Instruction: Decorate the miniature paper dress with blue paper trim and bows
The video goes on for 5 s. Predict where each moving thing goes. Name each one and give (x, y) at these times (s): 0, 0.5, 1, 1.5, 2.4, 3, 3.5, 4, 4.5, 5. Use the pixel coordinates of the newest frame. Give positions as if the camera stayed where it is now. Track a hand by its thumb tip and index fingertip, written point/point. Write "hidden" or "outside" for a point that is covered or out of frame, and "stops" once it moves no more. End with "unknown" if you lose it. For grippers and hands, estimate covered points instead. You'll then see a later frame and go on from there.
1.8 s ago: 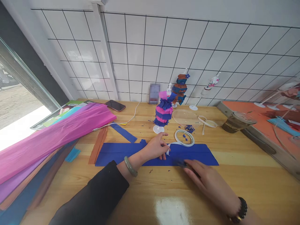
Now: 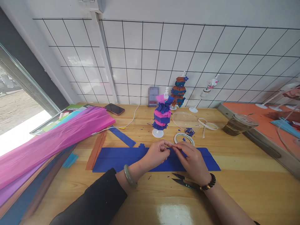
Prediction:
left hand: (169, 152)/(172, 148) (170, 151)/(173, 148) (171, 153)/(177, 152) (170, 151)/(173, 148) (172, 153)/(176, 155) (169, 149)/(174, 149) (170, 150)/(174, 151) (168, 148)/(173, 147) (166, 148)/(173, 146) (158, 126)/(156, 126)
right hand: (175, 149)/(171, 147) (176, 150)/(170, 145) (174, 150)/(171, 150) (175, 150)/(171, 145) (171, 150)/(169, 147) (171, 150)/(171, 144) (173, 149)/(171, 147) (175, 148)/(171, 143) (178, 145)/(175, 145) (174, 142)/(168, 136)

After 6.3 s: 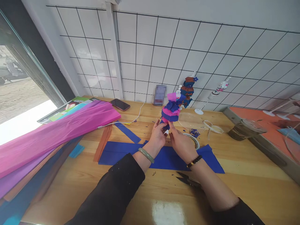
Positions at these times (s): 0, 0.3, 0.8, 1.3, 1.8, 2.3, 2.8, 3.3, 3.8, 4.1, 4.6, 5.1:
left hand: (166, 124)/(160, 119) (167, 124)/(160, 118) (167, 124)/(161, 118) (168, 124)/(161, 118) (168, 123)/(162, 117) (169, 123)/(163, 117) (168, 123)/(163, 118) (168, 122)/(163, 118) (159, 120)/(161, 123) (145, 119)/(147, 124) (148, 144)/(148, 141) (148, 140)/(148, 143)
right hand: (172, 135)/(170, 121) (171, 135)/(168, 122) (171, 135)/(169, 122) (171, 134)/(170, 122) (171, 134)/(169, 121) (169, 134)/(170, 121) (170, 134)/(169, 121) (168, 133)/(169, 121) (174, 132)/(171, 131) (169, 136)/(174, 147) (156, 147)/(154, 148) (152, 143)/(151, 144)

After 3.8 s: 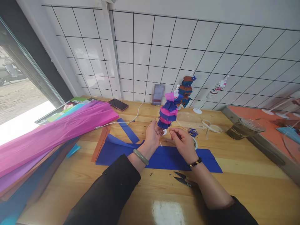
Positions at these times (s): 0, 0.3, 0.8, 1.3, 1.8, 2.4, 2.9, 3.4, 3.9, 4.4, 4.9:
small blue paper bow: hidden hidden (147, 142) (146, 141) (147, 141) (146, 140) (146, 140) (146, 140) (148, 141) (149, 138) (150, 136)
left hand: (157, 120)/(159, 122) (143, 119)/(144, 124) (146, 144)/(146, 141) (145, 140)/(145, 143) (144, 139)/(146, 141) (143, 139)/(146, 140) (142, 140)/(146, 140) (143, 140)/(146, 140) (143, 141)/(146, 142) (147, 141)/(149, 139) (151, 139)/(149, 141)
right hand: (171, 132)/(169, 131) (166, 136)/(172, 147) (154, 147)/(152, 148) (150, 143)/(149, 144) (150, 143)/(150, 144) (148, 142)/(148, 142) (148, 141)/(147, 142) (149, 142)/(148, 143) (150, 142)/(148, 144) (152, 139)/(150, 142) (151, 137)/(151, 138)

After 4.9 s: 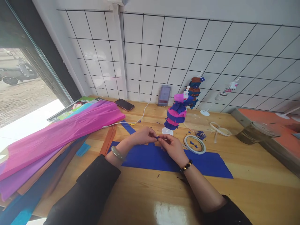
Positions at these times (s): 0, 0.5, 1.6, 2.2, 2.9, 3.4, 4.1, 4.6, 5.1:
small blue paper bow: (157, 137) (172, 129) (177, 127) (173, 126) (173, 123) (173, 124) (173, 123) hidden hidden
left hand: (158, 140)/(156, 142) (168, 125)/(161, 120) (167, 121)/(165, 122) (163, 119)/(166, 122) (161, 120)/(164, 120) (162, 120)/(165, 120) (162, 120)/(165, 120) (162, 121)/(165, 122) (162, 122)/(164, 124)
right hand: (158, 138)/(158, 139) (173, 129)/(173, 129) (179, 128)/(179, 128) (174, 125)/(176, 125) (173, 122)/(175, 124) (173, 122)/(176, 124) (174, 122)/(177, 125) (187, 124)/(190, 123) (189, 89)/(192, 80)

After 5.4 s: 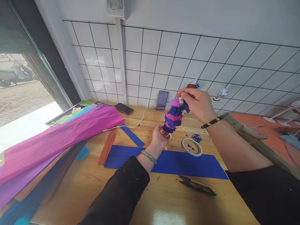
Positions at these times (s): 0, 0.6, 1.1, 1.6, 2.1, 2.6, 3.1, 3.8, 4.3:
short strip of white double-sided tape: hidden hidden hidden hidden hidden hidden (147, 110) (166, 137) (181, 158)
left hand: (160, 125)/(163, 127) (159, 124)/(163, 127) (161, 124)/(164, 126) (161, 124)/(164, 125) (162, 124)/(163, 126) (160, 127)/(160, 128) (150, 113)/(149, 113) (169, 138)/(168, 137) (179, 153)/(178, 152)
right hand: (182, 92)/(177, 93) (183, 92)/(182, 93) (186, 92)/(185, 94) (186, 93)/(184, 93) (186, 93)/(184, 93) (193, 93)/(192, 90) (190, 147)/(189, 146) (182, 147)/(180, 149) (185, 149)/(181, 149)

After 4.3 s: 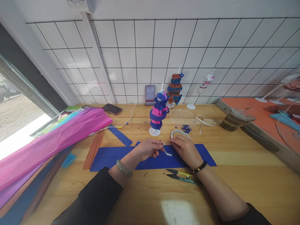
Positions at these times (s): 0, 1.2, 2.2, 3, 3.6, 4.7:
black thread snips: (181, 176) (181, 176) (181, 176) (181, 176) (179, 175) (177, 151)
left hand: (164, 147)/(165, 146) (167, 151)/(166, 141) (170, 154)/(170, 145) (167, 142)/(165, 145) (163, 143)/(165, 142) (167, 152)/(167, 143)
right hand: (171, 142)/(168, 143) (170, 148)/(168, 151) (169, 145)/(167, 148) (169, 148)/(165, 146) (178, 171)/(173, 165) (174, 151)/(172, 151)

